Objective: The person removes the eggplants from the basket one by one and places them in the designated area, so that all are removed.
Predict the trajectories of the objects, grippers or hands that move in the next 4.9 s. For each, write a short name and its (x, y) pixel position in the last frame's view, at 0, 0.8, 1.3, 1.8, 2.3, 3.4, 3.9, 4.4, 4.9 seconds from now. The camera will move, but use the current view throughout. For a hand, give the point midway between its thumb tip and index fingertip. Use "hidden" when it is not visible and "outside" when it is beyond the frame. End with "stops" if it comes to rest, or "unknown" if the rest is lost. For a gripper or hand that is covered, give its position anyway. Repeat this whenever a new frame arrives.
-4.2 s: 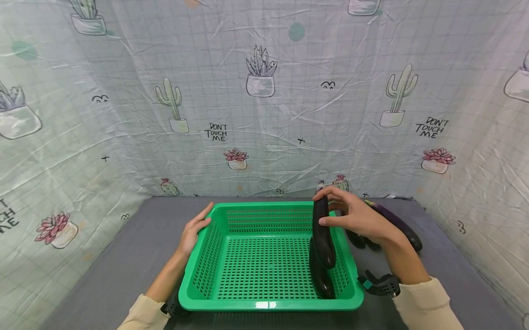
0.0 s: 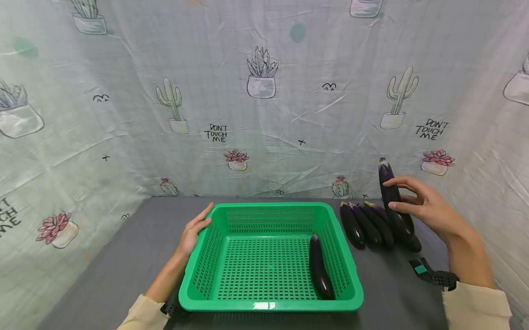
dark purple eggplant: (393, 199) (405, 199) (409, 200) (410, 202) (413, 204) (418, 211) (419, 216) (417, 221) (414, 223)
right hand: (386, 194) (400, 192) (405, 192) (405, 196) (408, 199) (412, 204) (416, 210) (415, 215) (412, 220)

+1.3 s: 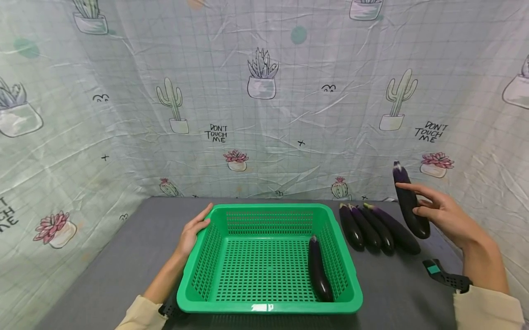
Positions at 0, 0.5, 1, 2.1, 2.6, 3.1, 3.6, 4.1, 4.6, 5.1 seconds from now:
dark purple eggplant: (408, 202) (409, 203) (412, 205) (417, 213) (418, 218) (416, 223) (413, 225) (411, 228) stops
right hand: (404, 194) (404, 198) (408, 201) (412, 206) (415, 212) (414, 217) (411, 222) stops

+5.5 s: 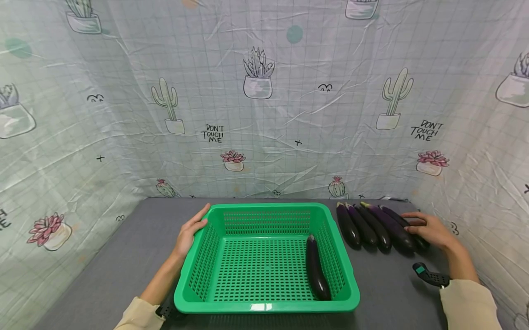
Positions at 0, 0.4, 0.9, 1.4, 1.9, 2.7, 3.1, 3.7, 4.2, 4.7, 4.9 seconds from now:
right hand: (404, 222) (405, 221) (406, 223) (406, 223) (407, 221) (404, 205) (392, 200) (380, 193) (364, 193) (348, 195) (340, 198)

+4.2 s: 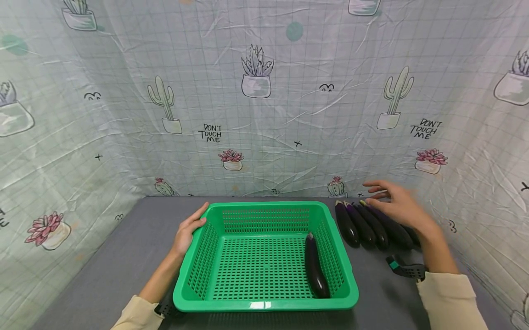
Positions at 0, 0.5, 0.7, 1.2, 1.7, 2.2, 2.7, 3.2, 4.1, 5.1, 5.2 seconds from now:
dark purple eggplant: (315, 267) (315, 267) (315, 267) (315, 267) (315, 267) (315, 267) (315, 267) (311, 269) (302, 266) (295, 260) (294, 258)
right hand: (362, 192) (347, 194) (339, 196) (322, 207) (306, 222) (291, 234) (292, 248) (290, 250) (282, 258) (277, 250) (276, 248)

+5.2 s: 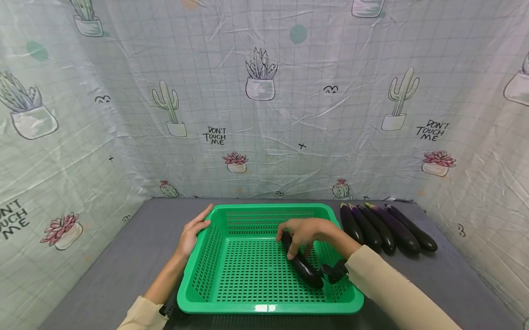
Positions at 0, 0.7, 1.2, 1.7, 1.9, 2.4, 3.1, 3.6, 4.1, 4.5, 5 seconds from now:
dark purple eggplant: (299, 261) (300, 254) (302, 244) (311, 236) (315, 233) (325, 228) (338, 218) (359, 210) (380, 208) (393, 206) (402, 207)
right hand: (281, 251) (283, 240) (289, 230) (301, 218) (305, 215) (317, 211) (333, 201) (359, 191) (378, 192) (390, 191) (397, 198)

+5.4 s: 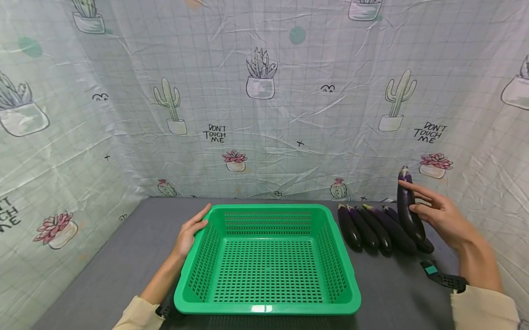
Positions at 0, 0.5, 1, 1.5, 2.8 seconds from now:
dark purple eggplant: (408, 207) (421, 210) (429, 216) (429, 219) (423, 226)
right hand: (405, 194) (414, 194) (417, 204) (422, 213) (426, 223)

